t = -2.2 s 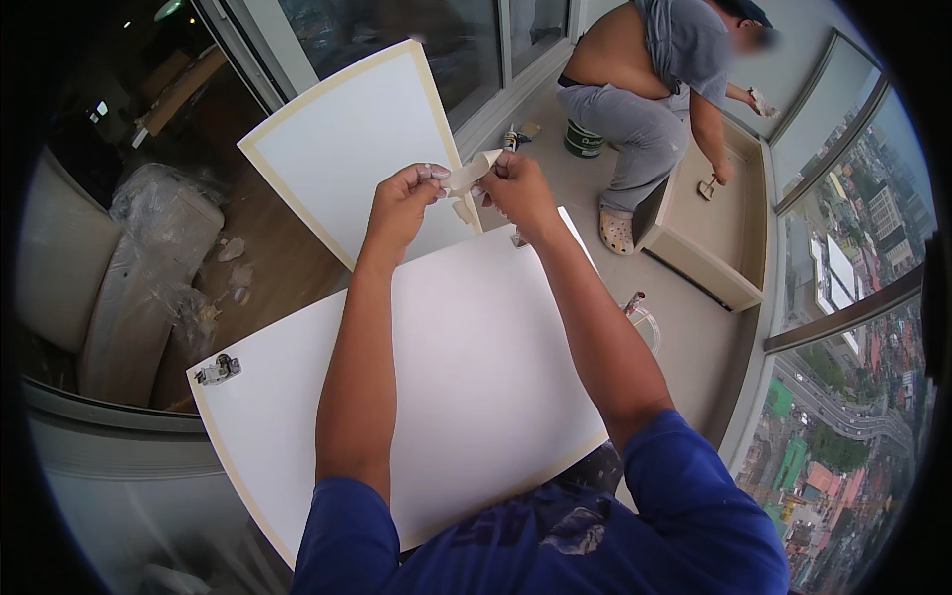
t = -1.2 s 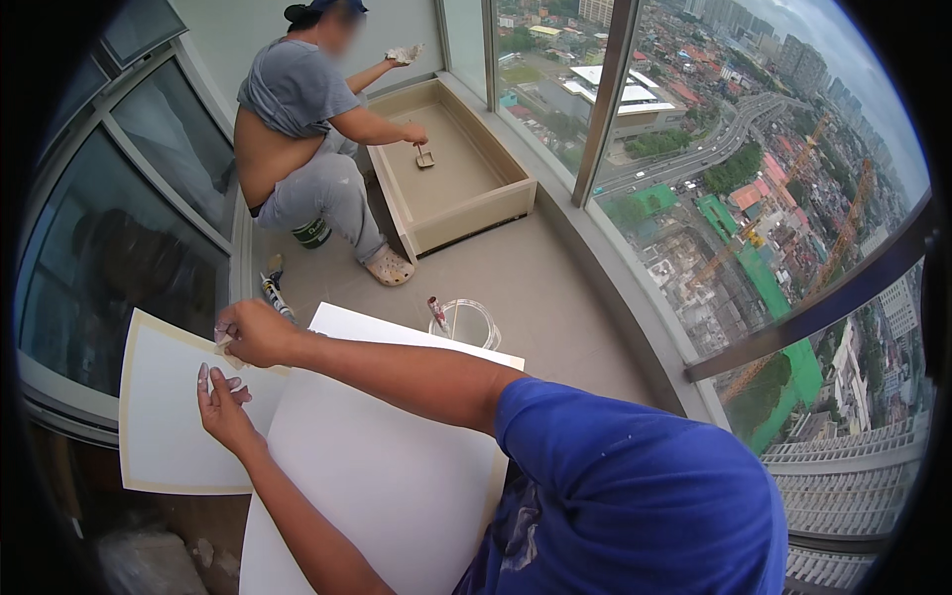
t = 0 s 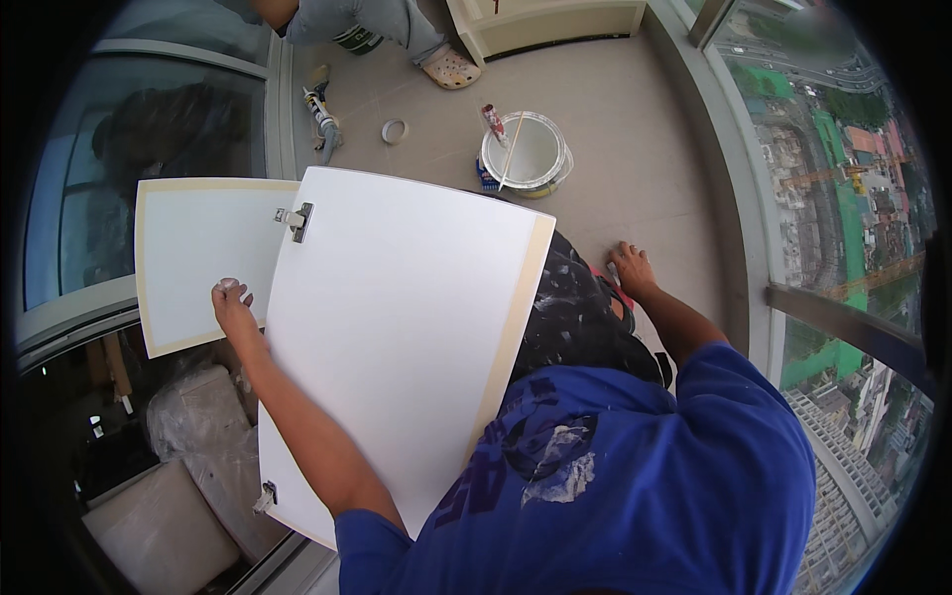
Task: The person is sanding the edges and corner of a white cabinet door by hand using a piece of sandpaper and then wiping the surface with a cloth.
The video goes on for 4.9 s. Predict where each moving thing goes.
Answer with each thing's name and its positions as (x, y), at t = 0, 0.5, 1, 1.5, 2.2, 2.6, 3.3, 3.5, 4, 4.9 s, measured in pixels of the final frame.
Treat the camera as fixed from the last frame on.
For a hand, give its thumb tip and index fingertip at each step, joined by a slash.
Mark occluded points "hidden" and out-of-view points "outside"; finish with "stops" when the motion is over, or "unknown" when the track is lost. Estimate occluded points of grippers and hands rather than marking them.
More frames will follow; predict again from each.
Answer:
white cabinet door with metal hinges: (390, 342) (366, 385) (405, 325) stops
folded piece of sandpaper: hidden hidden (585, 195) (549, 192) (542, 193) (489, 177) (524, 188) (529, 186) (497, 175) (396, 148)
left hand: (234, 288)/(234, 280) (246, 254)/(246, 246) (249, 269)/(248, 255) (245, 276)/(247, 264) (248, 274)/(249, 262) stops
right hand: (623, 270)/(613, 257) (632, 257)/(633, 246) (577, 199)/(565, 171) (540, 208)/(534, 180) (525, 205)/(515, 182) (485, 195)/(478, 172) (512, 203)/(501, 179) (516, 202)/(505, 177) (477, 187)/(472, 165) (392, 166)/(395, 143)

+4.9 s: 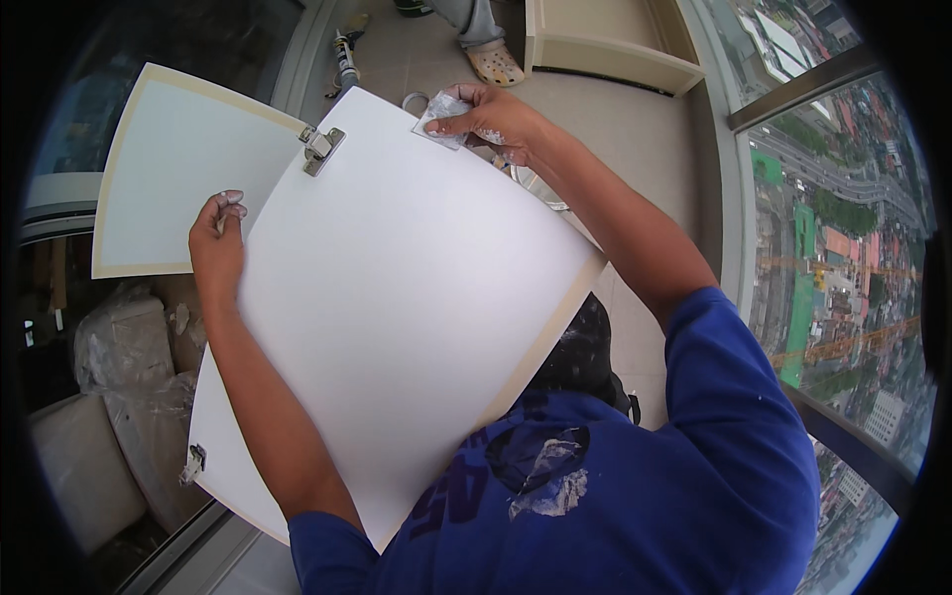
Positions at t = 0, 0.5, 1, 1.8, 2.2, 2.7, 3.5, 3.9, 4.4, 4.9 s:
white cabinet door with metal hinges: (387, 305) (389, 300) (386, 303) (383, 316) (386, 314) (385, 315) (387, 314) (389, 311) (403, 315) (422, 320)
folded piece of sandpaper: (440, 119) (432, 104) (463, 127) (378, 67) (395, 72) (394, 67) (431, 87) (434, 85) (601, 215) (646, 238)
left hand: (230, 215)/(237, 198) (243, 211)/(252, 198) (245, 214)/(256, 205) (250, 207)/(259, 203) (250, 209)/(260, 200) (250, 209)/(260, 198) (247, 208)/(258, 197) (249, 207)/(260, 197) (184, 192)/(186, 174) (451, 203)/(489, 162)
right hand: (433, 135)/(437, 113) (413, 114)/(417, 97) (440, 134)/(442, 117) (362, 75)/(370, 63) (373, 80)/(382, 63) (371, 79)/(382, 60) (415, 101)/(424, 75) (416, 98)/(423, 78) (588, 216)/(580, 191) (640, 235)/(631, 220)

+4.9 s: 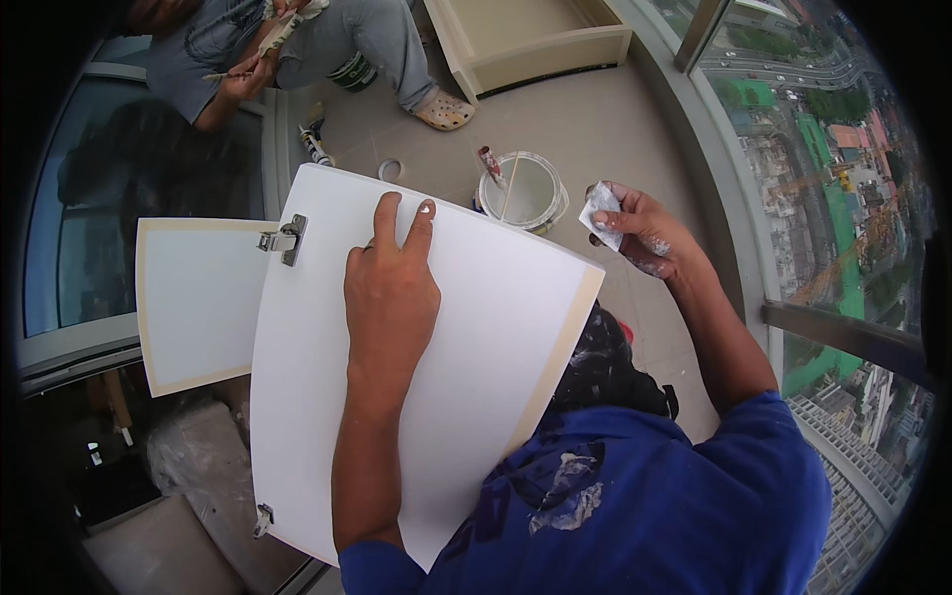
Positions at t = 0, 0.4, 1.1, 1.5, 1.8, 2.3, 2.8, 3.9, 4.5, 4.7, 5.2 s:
folded piece of sandpaper: (601, 214) (592, 221) (540, 223) (559, 233) (517, 215) (566, 237) (501, 212) (594, 249) (621, 260) (609, 258) (578, 242)
left hand: (402, 254)/(421, 208) (471, 285)/(500, 238) (508, 333)/(520, 296) (505, 335)/(516, 298) (502, 335)/(515, 299) (505, 337)/(516, 301) (505, 338)/(518, 302) (548, 347)/(536, 310) stops
right hand: (590, 214)/(583, 203) (583, 230)/(574, 211) (527, 247)/(527, 216) (540, 250)/(538, 223) (508, 241)/(506, 213) (551, 258)/(544, 228) (491, 236)/(489, 209) (578, 271)/(576, 240) (606, 281)/(599, 246) (597, 275)/(587, 239) (563, 261)/(550, 224)

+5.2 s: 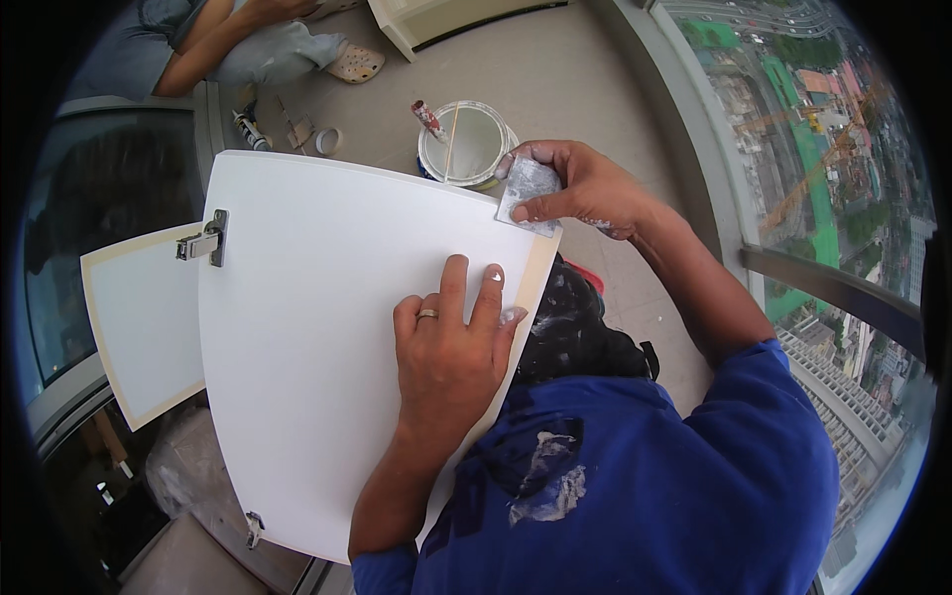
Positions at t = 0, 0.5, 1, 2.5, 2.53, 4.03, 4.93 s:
white cabinet door with metal hinges: (361, 342) (358, 346) (340, 337) (370, 365) (368, 366) (376, 378) (391, 382)
folded piece of sandpaper: (528, 195) (538, 196) (606, 225) hidden hidden (236, 575) (395, 578)
left hand: (508, 318)/(491, 276) (506, 317)/(489, 275) (536, 318)/(514, 279) (496, 593)/(435, 592) outside (244, 584)/(249, 578) (395, 579)/(397, 572)
right hand: (511, 218)/(494, 177) (523, 221)/(507, 180) (601, 234)/(591, 222) (276, 167)/(254, 130) (290, 197)/(264, 155) (339, 172)/(378, 146) (345, 210)/(374, 184)

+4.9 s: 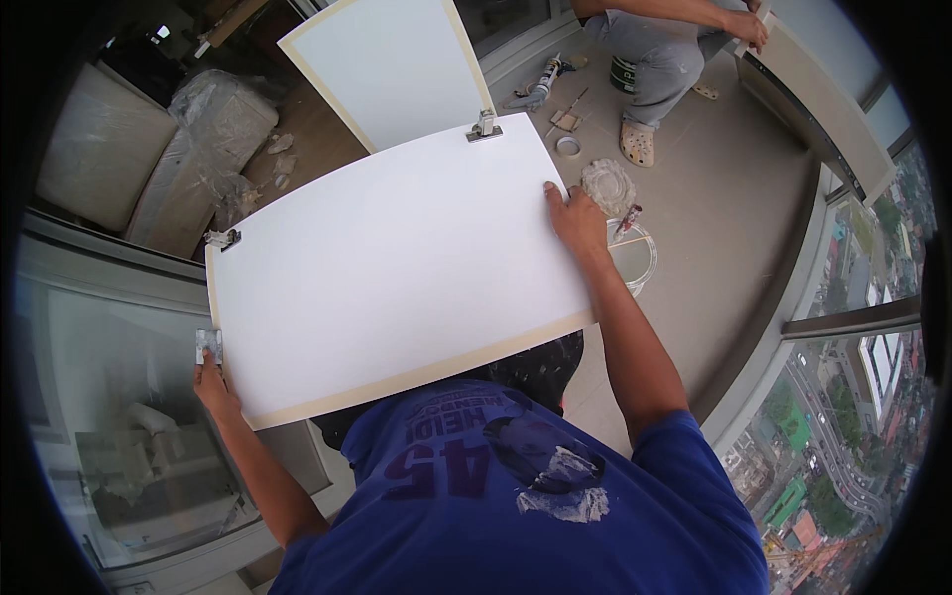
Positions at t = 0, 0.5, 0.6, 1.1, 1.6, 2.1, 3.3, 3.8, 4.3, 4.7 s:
white cabinet door with metal hinges: (402, 275) (433, 283) (436, 282) (440, 285) (430, 285) (426, 278) (402, 278) stops
folded piece of sandpaper: (208, 347) (248, 331) (253, 326) (271, 336) (266, 346) (318, 313) (426, 270) (440, 256) (431, 262) (426, 268)
crumpled piece of masking tape: hidden hidden hidden hidden hidden hidden (308, 336) (201, 422) (127, 368) (192, 239)
left hand: (208, 347)/(214, 347) (248, 330)/(255, 339) (253, 331)/(260, 344) (268, 335)/(278, 352) (262, 348)/(272, 352) (306, 320)/(303, 318) (313, 328)/(308, 313) (194, 421)/(202, 409) (128, 359)/(119, 369) (154, 244)/(135, 238)
right hand: (550, 185)/(570, 199) (554, 203)/(584, 217) (558, 207)/(588, 221) (561, 179)/(589, 181) (544, 179)/(579, 187) (482, 223)/(500, 183) (428, 264)/(423, 261) (441, 248)/(435, 243) (434, 254)/(429, 252) (429, 260)/(425, 259)

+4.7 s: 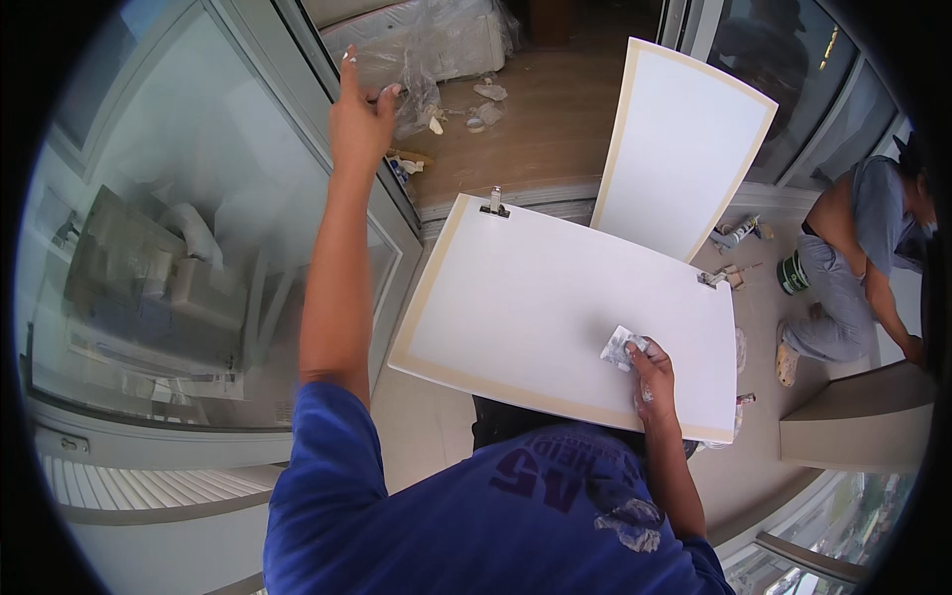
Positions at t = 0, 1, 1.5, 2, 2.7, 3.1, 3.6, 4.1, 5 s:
white cabinet door with metal hinges: (568, 312) (563, 326) (568, 331) (560, 330) (548, 329) (561, 330) (556, 320) (570, 312) hidden
folded piece of sandpaper: (622, 348) (716, 408) (698, 455) (704, 439) (713, 407) (713, 410) (704, 394) (708, 394) (714, 393)
left hand: (387, 90)/(370, 62) (397, 284)/(387, 274) (395, 298)/(386, 288) (390, 300)/(380, 290) (401, 329)/(395, 319) (428, 340)/(410, 325) (543, 364)/(563, 333) (649, 395)/(668, 372) unknown
right hand: (629, 345)/(626, 341) (723, 411)/(726, 403) (715, 452)/(708, 443) (713, 422)/(710, 419) (722, 391)/(717, 388) (718, 388)/(716, 384) (708, 373)/(705, 373) (692, 424)/(712, 388) (713, 405)/(723, 383)

